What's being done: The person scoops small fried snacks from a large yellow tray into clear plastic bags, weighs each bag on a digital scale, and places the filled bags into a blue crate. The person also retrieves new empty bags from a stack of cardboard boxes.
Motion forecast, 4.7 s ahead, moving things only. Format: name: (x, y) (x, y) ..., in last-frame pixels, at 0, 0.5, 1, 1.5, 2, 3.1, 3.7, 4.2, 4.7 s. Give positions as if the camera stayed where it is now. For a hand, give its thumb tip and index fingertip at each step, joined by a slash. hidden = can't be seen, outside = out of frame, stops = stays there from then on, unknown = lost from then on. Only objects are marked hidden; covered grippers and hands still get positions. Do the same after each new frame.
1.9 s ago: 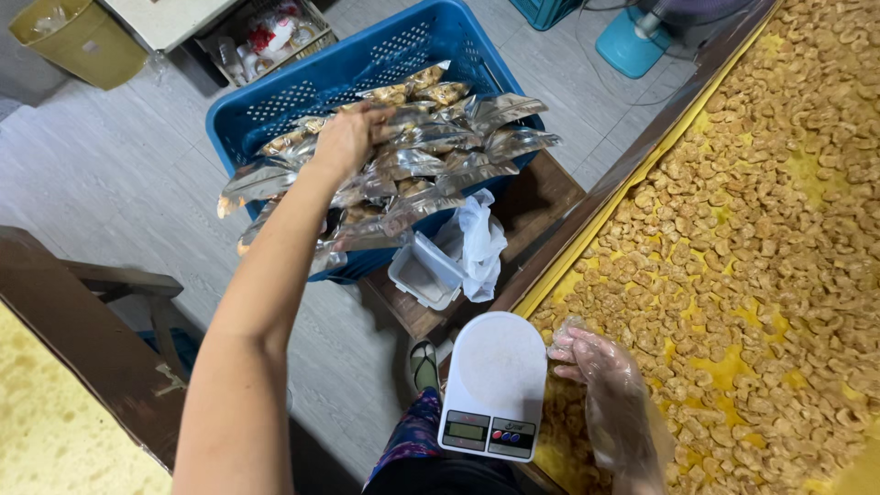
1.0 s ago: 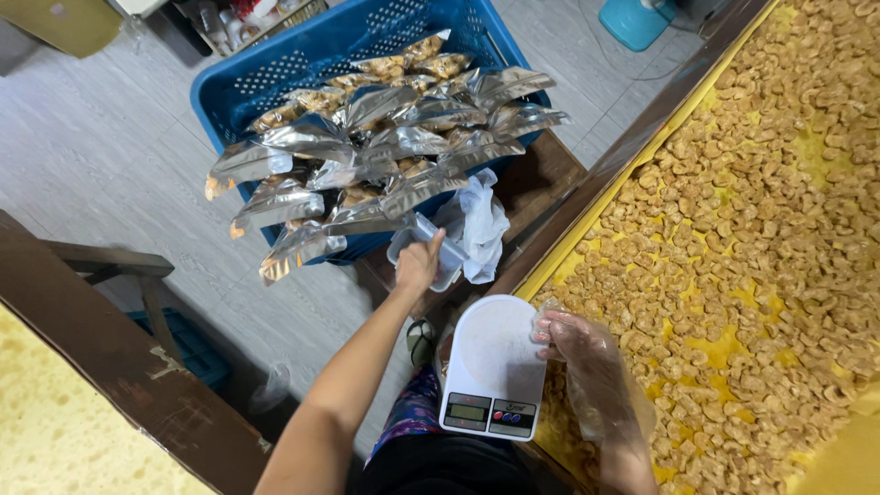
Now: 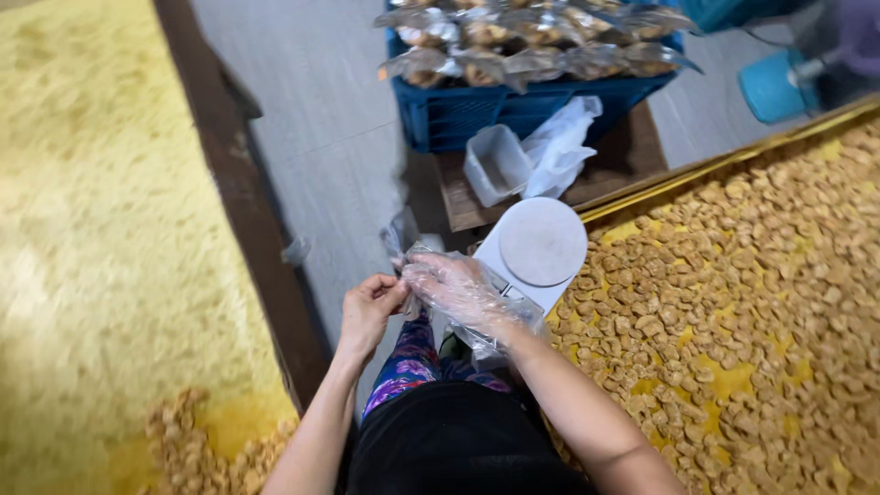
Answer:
clear and silver stand-up pouch: (403, 250) (237, 447) outside outside outside outside outside outside outside
left hand: (404, 289)/(405, 290) (283, 437)/(275, 419) outside/(275, 493) outside outside outside outside outside outside
right hand: (416, 277)/(413, 260) (292, 435)/(298, 425) outside outside outside outside outside outside (221, 388)/(218, 342)

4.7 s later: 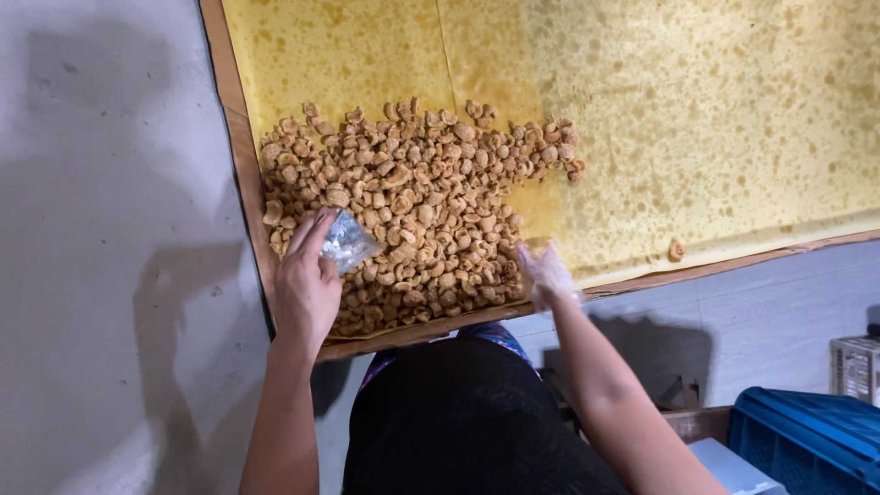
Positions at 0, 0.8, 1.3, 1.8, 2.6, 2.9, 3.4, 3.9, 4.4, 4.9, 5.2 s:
clear and silver stand-up pouch: (348, 242) (361, 265) (446, 215) (457, 206) (353, 298) (334, 296) (339, 299) (381, 240) (440, 214) (433, 237) (395, 264)
handful of fried snacks: hidden (457, 215) (471, 189) (475, 185) hidden hidden hidden hidden hidden hidden hidden
handful of fried snacks: hidden hidden hidden hidden hidden (408, 177) (404, 192) (434, 183) (444, 197) hidden hidden
left hand: (318, 262)/(330, 214) (350, 281)/(347, 234) (464, 235)/(432, 192) (465, 234)/(434, 183) (342, 326)/(330, 275) (324, 320)/(307, 280) (327, 323)/(312, 280) (385, 267)/(366, 205) (447, 245)/(418, 189) (424, 249)/(431, 211) (379, 261)/(393, 223)
right hand: (508, 241)/(541, 233) (448, 225)/(448, 206) (521, 163)/(500, 143) (509, 156)/(516, 133) (444, 149)/(459, 138) (394, 181)/(414, 152) (397, 208)/(398, 184) (440, 158)/(437, 142) (466, 174)/(473, 154) (582, 160)/(579, 162) (525, 222)/(527, 218)

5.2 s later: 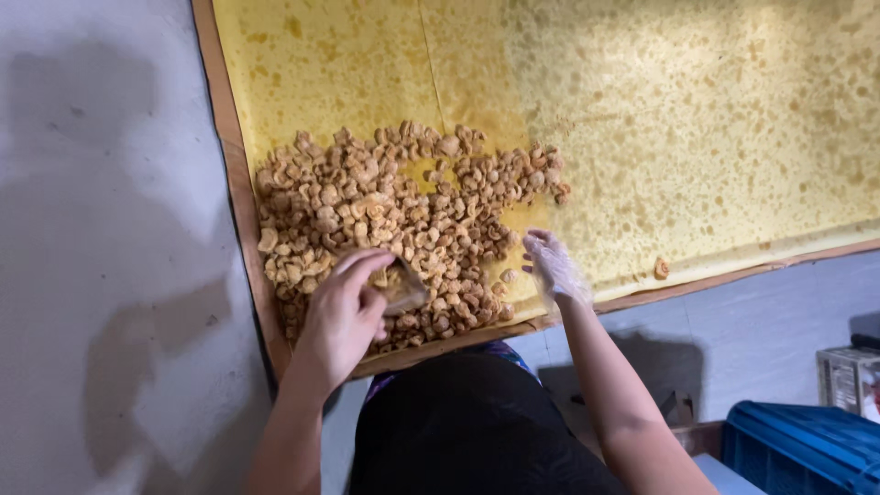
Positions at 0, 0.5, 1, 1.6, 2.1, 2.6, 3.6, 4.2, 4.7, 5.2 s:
clear and silver stand-up pouch: (397, 286) (352, 292) (372, 286) (419, 277) (409, 275) (410, 278) (386, 314) (426, 287) (410, 273) (513, 328)
handful of fried snacks: hidden (468, 204) (452, 230) (438, 232) hidden hidden hidden hidden hidden hidden
left hand: (381, 284)/(393, 245) (332, 317)/(328, 278) (372, 317)/(365, 255) (426, 301)/(407, 252) (400, 290)/(400, 245) (393, 295)/(392, 247) (369, 340)/(383, 278) (407, 284)/(428, 250) (385, 282)/(403, 248) (489, 315)/(525, 298)
right hand: (527, 235)/(528, 231) (452, 215)/(463, 200) (440, 245)/(437, 214) (445, 242)/(432, 229) (434, 267)/(404, 240) (515, 240)/(504, 234) (497, 285)/(494, 273) (570, 245)/(580, 217) (537, 289)/(543, 267) (588, 380)/(601, 363)

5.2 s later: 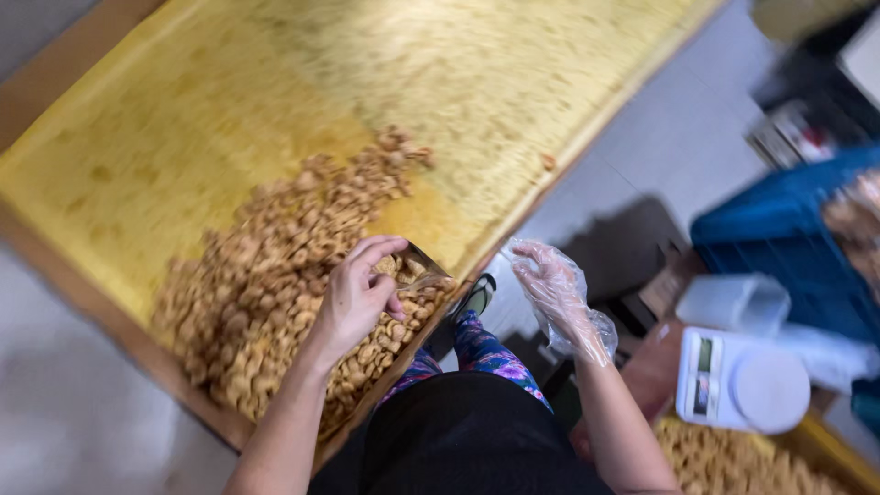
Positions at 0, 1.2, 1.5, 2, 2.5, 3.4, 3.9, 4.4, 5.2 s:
clear and silver stand-up pouch: (411, 275) outside outside outside outside (830, 418) (838, 411) (846, 415) (773, 453)
left hand: (386, 280)/(404, 247) outside outside outside outside outside outside outside (860, 452)/(859, 419)
right hand: (517, 266)/(517, 247) outside outside outside outside (760, 449)/(755, 424) (778, 452)/(770, 423) outside outside

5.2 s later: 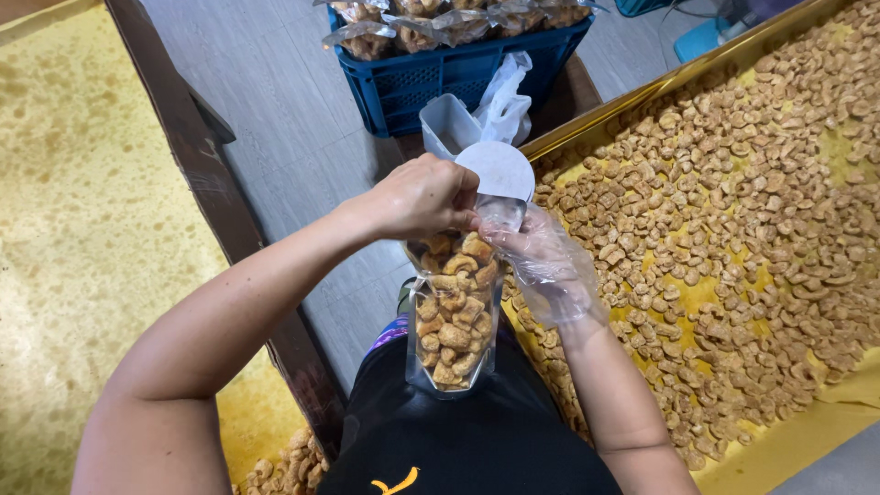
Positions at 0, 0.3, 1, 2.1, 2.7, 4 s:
clear and silver stand-up pouch: (457, 296) (465, 291) (484, 297) (471, 278) outside outside
left hand: (476, 226)/(453, 208) (477, 214)/(479, 194) (453, 223)/(441, 209) (447, 220)/(461, 191) outside (354, 11)/(352, 28)
right hand: (484, 228)/(478, 209) (499, 222)/(491, 212) (549, 234)/(533, 230) (498, 214)/(485, 209) (555, 129)/(545, 132) (517, 56)/(508, 56)

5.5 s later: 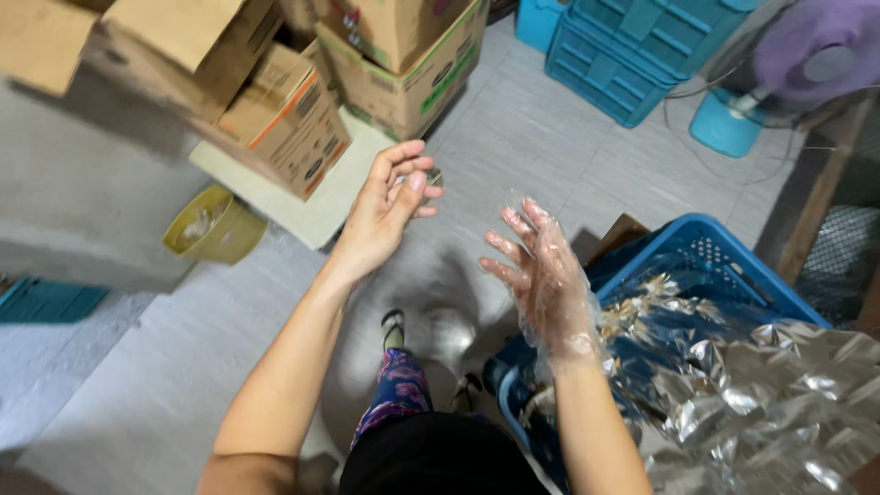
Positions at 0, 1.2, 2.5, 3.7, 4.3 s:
plastic-wrapped pack of empty pouches: hidden outside (460, 137) (530, 149) (513, 145)
left hand: (419, 180)/(417, 148) outside (433, 175)/(417, 116) (436, 215)/(416, 224) (377, 190)/(360, 184)
right hand: (551, 228)/(527, 204) (522, 198)/(515, 194) (488, 159)/(487, 152) (535, 190)/(583, 185) (540, 176)/(589, 180)

